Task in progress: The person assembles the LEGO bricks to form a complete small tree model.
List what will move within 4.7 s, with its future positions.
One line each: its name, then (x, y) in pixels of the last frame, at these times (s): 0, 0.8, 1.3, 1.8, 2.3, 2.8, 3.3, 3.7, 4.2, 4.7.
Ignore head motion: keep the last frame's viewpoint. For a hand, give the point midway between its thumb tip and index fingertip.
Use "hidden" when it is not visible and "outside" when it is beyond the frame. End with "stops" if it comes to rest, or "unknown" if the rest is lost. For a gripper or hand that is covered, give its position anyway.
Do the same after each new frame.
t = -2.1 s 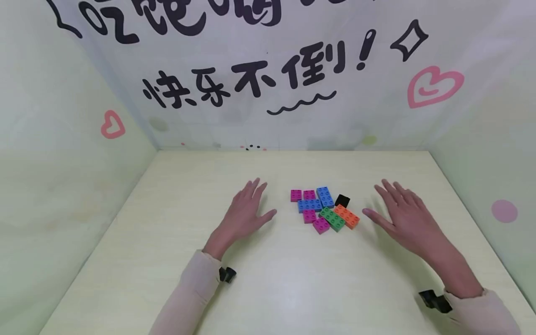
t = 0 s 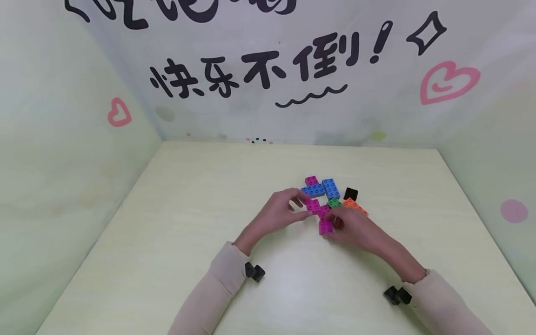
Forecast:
small magenta square brick: (313, 206) (328, 211) (327, 211) (327, 213) (326, 213) (326, 214) stops
small magenta square brick: (324, 211) (324, 211) (324, 211) (324, 211) (324, 211) (318, 195) (318, 187) (325, 204) stops
left hand: (312, 209) (327, 214) stops
right hand: (326, 232) (328, 222) (328, 220) (335, 217) (334, 217) (323, 203) (328, 197) (332, 212) stops

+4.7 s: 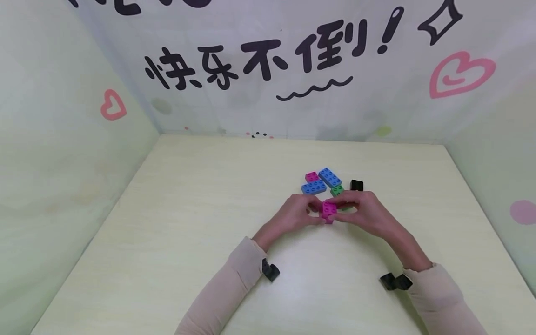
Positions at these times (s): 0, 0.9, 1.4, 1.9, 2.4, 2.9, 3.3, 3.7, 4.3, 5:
long blue brick: (313, 187) (313, 187) (316, 187) (316, 196) (319, 205) stops
left hand: (328, 216) (327, 206) (319, 188) (321, 200) (323, 208) stops

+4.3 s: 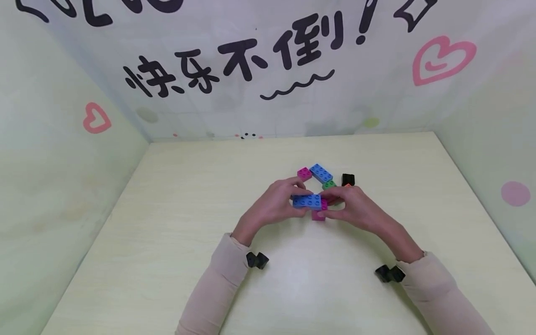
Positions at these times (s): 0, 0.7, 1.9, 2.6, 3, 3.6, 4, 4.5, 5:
long green brick: (329, 185) (329, 185) (329, 191) (336, 202) (335, 203) (335, 202) (336, 201) (337, 204) (342, 203)
left hand: (311, 205) (311, 206) (318, 208) (318, 209) (318, 208) (318, 208) (318, 207) (317, 171) (326, 175)
right hand: (321, 210) (321, 204) (335, 195) (340, 207) (338, 209) (328, 206) (326, 207) (325, 212) (330, 212)

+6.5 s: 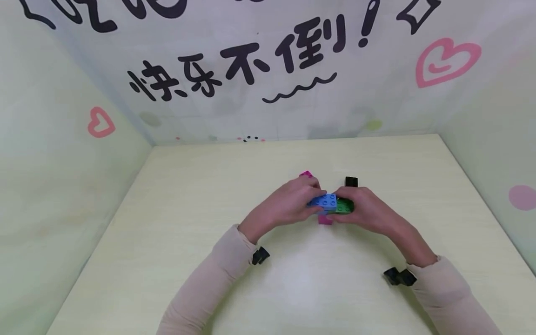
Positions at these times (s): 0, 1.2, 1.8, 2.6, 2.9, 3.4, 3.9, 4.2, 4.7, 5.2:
small black square brick: (351, 182) (351, 182) (351, 182) (351, 182) (348, 183) (351, 181) (349, 184) (345, 202) stops
right hand: (333, 215) (334, 215) (333, 214) (352, 185) (349, 180) (351, 183) (353, 187) (349, 204) (346, 206) (345, 204)

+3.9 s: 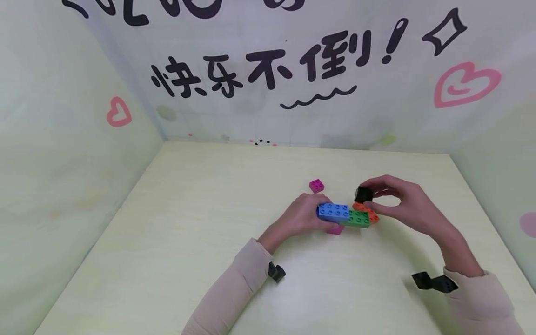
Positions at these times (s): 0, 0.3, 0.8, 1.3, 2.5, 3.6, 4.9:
long orange brick: (367, 212) (367, 212) (367, 212) (367, 212) (367, 212) (370, 190) (348, 202)
small black square brick: (363, 195) (358, 212) (357, 213) (357, 212) (358, 212) (357, 213) (357, 217)
right hand: (368, 198) (365, 215) (361, 216) (359, 215) (360, 213) (378, 196) (359, 205)

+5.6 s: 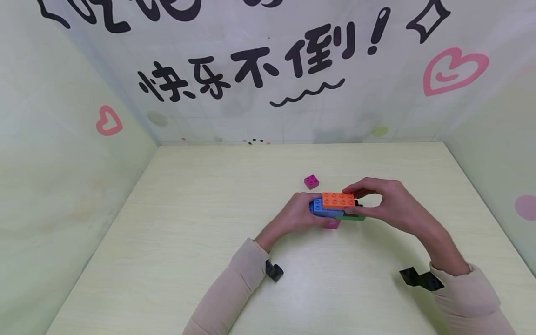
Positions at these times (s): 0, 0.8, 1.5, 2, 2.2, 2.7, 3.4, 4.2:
small magenta square brick: (332, 226) (331, 226) (331, 226) (331, 225) (333, 225) (338, 225) stops
small magenta square brick: (312, 181) (312, 181) (312, 181) (312, 181) (312, 181) (319, 182) (331, 177) (343, 199)
long orange brick: (338, 200) (338, 202) (338, 201) (338, 201) (340, 201) (341, 203) (343, 204) (348, 206)
left hand: (334, 214) (334, 214) (334, 214) (334, 215) (335, 214) (323, 189) (332, 181) (346, 205)

